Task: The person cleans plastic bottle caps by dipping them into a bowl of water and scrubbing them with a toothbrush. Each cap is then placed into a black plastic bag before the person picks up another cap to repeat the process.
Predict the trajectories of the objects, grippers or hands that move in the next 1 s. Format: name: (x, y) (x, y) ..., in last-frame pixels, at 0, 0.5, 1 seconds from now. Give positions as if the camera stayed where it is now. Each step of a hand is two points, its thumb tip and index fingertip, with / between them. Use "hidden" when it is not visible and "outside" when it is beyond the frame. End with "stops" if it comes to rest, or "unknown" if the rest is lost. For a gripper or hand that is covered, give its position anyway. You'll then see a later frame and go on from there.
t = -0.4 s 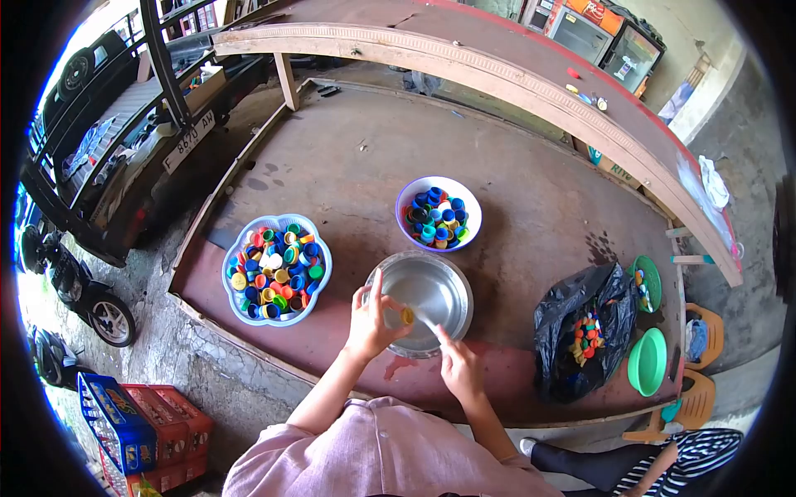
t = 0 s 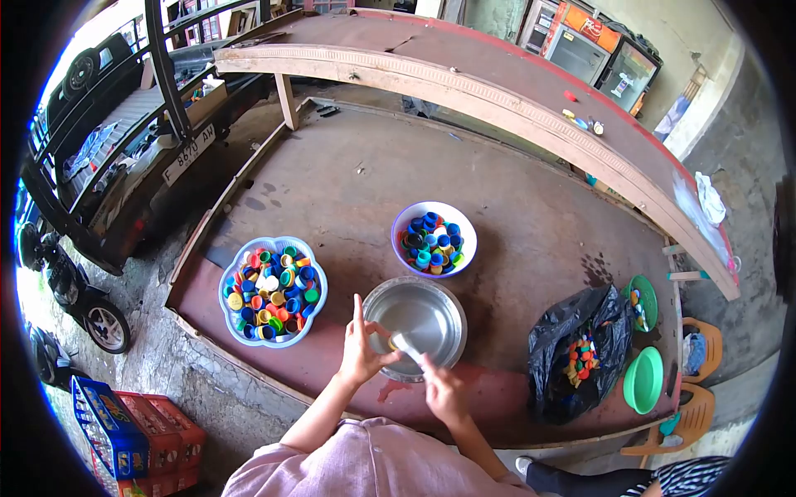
white and pink toothbrush: (417, 357) (454, 350) (466, 350)
yellow bottle cap: (394, 342) (438, 258) hidden
left hand: (400, 351)/(354, 293) (437, 267)/(416, 219) (350, 357)/(329, 339)
right hand: (430, 373)/(429, 350) (457, 366)/(460, 347) (461, 364)/(468, 356)

